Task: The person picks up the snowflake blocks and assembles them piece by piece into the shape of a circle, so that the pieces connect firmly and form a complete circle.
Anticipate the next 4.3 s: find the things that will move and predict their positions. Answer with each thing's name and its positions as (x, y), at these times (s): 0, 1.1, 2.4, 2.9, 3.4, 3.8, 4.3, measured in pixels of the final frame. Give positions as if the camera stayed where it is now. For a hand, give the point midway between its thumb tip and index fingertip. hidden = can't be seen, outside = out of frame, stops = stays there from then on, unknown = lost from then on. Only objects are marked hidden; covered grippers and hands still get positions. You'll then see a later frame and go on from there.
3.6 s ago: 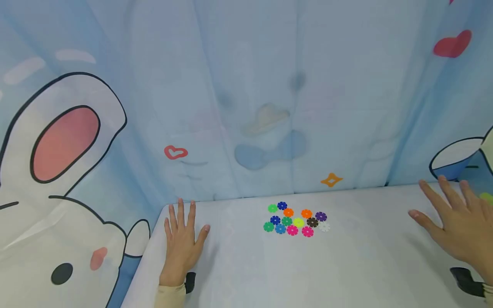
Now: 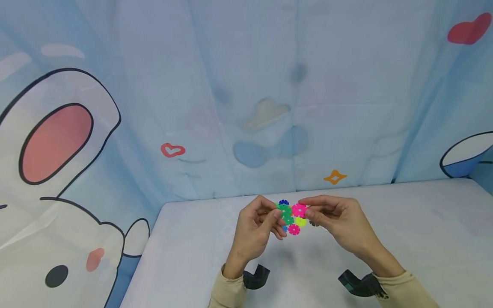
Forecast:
green snowflake block: (284, 212) (287, 216) (265, 206) (264, 207) (269, 208) (273, 210) (273, 210)
pink snowflake block: (300, 210) (298, 215) (275, 205) (275, 206) (281, 208) (286, 211) (286, 211)
pink snowflake block: (294, 229) (294, 229) (298, 236) (302, 233) (301, 204) stops
left hand: (294, 211) (297, 215) (280, 207) (279, 208) (283, 209) (288, 211) (288, 211)
right hand: (314, 206) (309, 210) (309, 238) (315, 229) (315, 202) stops

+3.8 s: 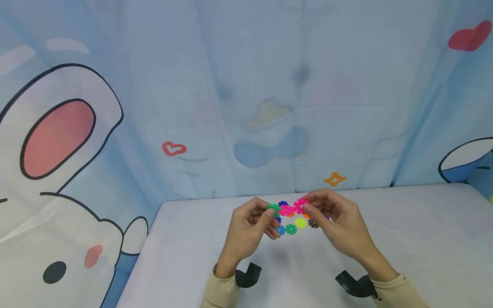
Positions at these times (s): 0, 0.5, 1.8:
green snowflake block: (273, 210) (274, 210) (283, 223)

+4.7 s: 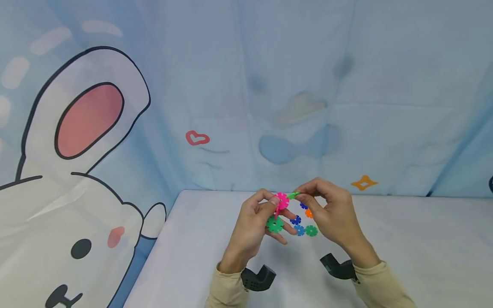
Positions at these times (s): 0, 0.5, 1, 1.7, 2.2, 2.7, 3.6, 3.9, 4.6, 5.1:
green snowflake block: (275, 224) (277, 228) (276, 229) (264, 222) (270, 218) (281, 219) (291, 233) (290, 233) (293, 233) (298, 237)
pink snowflake block: (277, 213) (279, 217) (277, 219) (266, 211) (270, 208) (277, 208) (289, 222) (289, 221) (293, 223) (295, 226)
pink snowflake block: (281, 201) (283, 205) (280, 207) (270, 200) (271, 197) (273, 197) (288, 209) (289, 210) (293, 211) (292, 213)
light green snowflake block: (293, 195) (295, 200) (290, 200) (278, 194) (279, 190) (277, 186) (296, 200) (298, 201) stops
light blue snowflake block: (300, 230) (300, 230) (300, 230) (300, 230) (296, 230) (296, 228) (308, 192) (309, 193) (310, 199) (306, 198)
left hand: (293, 200) (297, 204) (295, 204) (283, 199) (282, 195) (286, 198) (301, 207) (302, 206) (306, 209) (306, 209)
right hand: (309, 194) (310, 196) (303, 198) (310, 222) (309, 230) (309, 224) (319, 185) (322, 186) (322, 193) (321, 188)

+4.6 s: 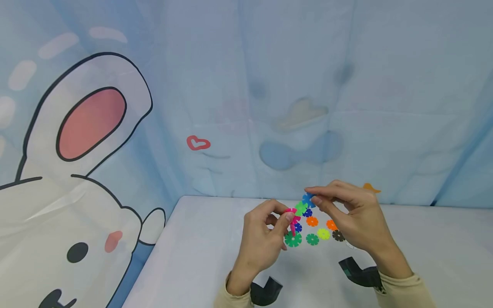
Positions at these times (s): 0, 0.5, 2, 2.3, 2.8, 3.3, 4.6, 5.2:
green snowflake block: (293, 239) (298, 243) (291, 235) (292, 237) (298, 243) (309, 253) (318, 251) (305, 234)
pink snowflake block: (293, 228) (295, 231) (280, 229) (281, 229) (287, 234) (298, 244) (305, 244) (293, 230)
pink snowflake block: (293, 216) (292, 219) (270, 221) (270, 222) (277, 226) (287, 233) (293, 236) (281, 226)
light green snowflake block: (300, 209) (300, 209) (267, 208) (268, 209) (276, 213) (286, 220) (289, 223) (274, 215)
light blue snowflake block: (309, 201) (305, 200) (265, 196) (266, 197) (274, 201) (287, 208) (287, 210) (270, 205)
dark blue snowflake block: (297, 227) (297, 227) (300, 229) (303, 229) (297, 199) (300, 199) (292, 200) (273, 193)
left hand: (307, 215) (306, 214) (279, 197) (280, 198) (287, 200) (299, 207) (299, 209) (282, 200)
right hand: (323, 198) (321, 193) (307, 230) (310, 231) (314, 197) (316, 197) (311, 196) (321, 235)

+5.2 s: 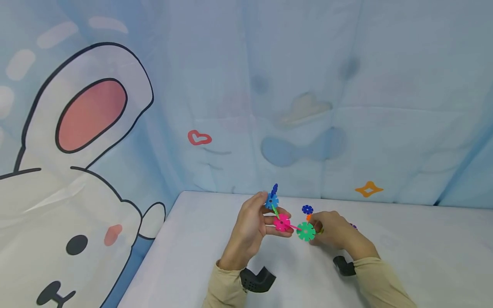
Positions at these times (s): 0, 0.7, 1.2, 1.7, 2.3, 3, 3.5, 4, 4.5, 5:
green snowflake block: (306, 231) (307, 230) (317, 239) (320, 253) (317, 257) (306, 262) (319, 255) (315, 247) (317, 245) (319, 249)
pink snowflake block: (294, 228) (295, 227) (305, 236) (309, 247) (306, 250) (296, 253) (307, 250) (303, 244) stops
pink snowflake block: (282, 222) (283, 225) (293, 231) (297, 240) (295, 241) (286, 244) (295, 244) stops
light green snowflake block: (275, 211) (275, 215) (284, 222) (292, 229) (292, 230) (284, 232) stops
light blue snowflake block: (272, 201) (269, 207) (280, 212) (289, 217) (292, 219) (284, 220) (286, 221) (280, 220) stops
dark blue snowflake block: (274, 190) (269, 195) (280, 200) (292, 206) (296, 208) (289, 211) (289, 211) (282, 209) stops
green snowflake block: hidden hidden (310, 214) (307, 194) (303, 196) (296, 202) (294, 200) (284, 197) stops
left hand: (284, 197) (284, 198) (297, 203) (307, 208) (308, 213) (303, 211) (303, 204) (296, 202) stops
right hand: (322, 233) (324, 235) (322, 212) (322, 190) (319, 192) (312, 200) (311, 196) (321, 213) (321, 223) (321, 226)

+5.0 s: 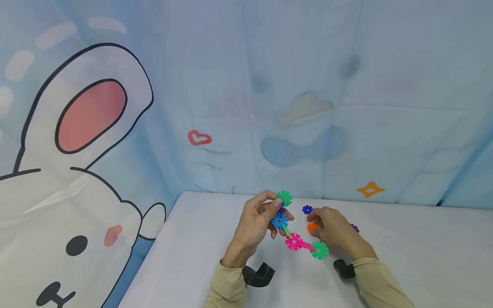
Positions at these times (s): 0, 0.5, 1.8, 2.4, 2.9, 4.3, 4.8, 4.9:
green snowflake block: (320, 250) (322, 250) (324, 265) (326, 251) (321, 247) (320, 256) stops
pink snowflake block: (307, 246) (309, 246) (309, 258) (313, 248) (309, 245) (306, 252) stops
pink snowflake block: (294, 241) (296, 243) (297, 252) (300, 245) (296, 243) (294, 248) stops
orange snowflake block: (313, 228) (305, 201) (302, 198) (292, 195) (289, 195) (297, 197) (298, 197) (301, 197)
dark blue snowflake block: (307, 210) (307, 210) (307, 210) (307, 210) (307, 210) (306, 196) (308, 192) (310, 191)
right hand: (322, 226) (319, 201) (316, 199) (316, 191) (316, 217) (320, 195) (323, 190) (323, 189)

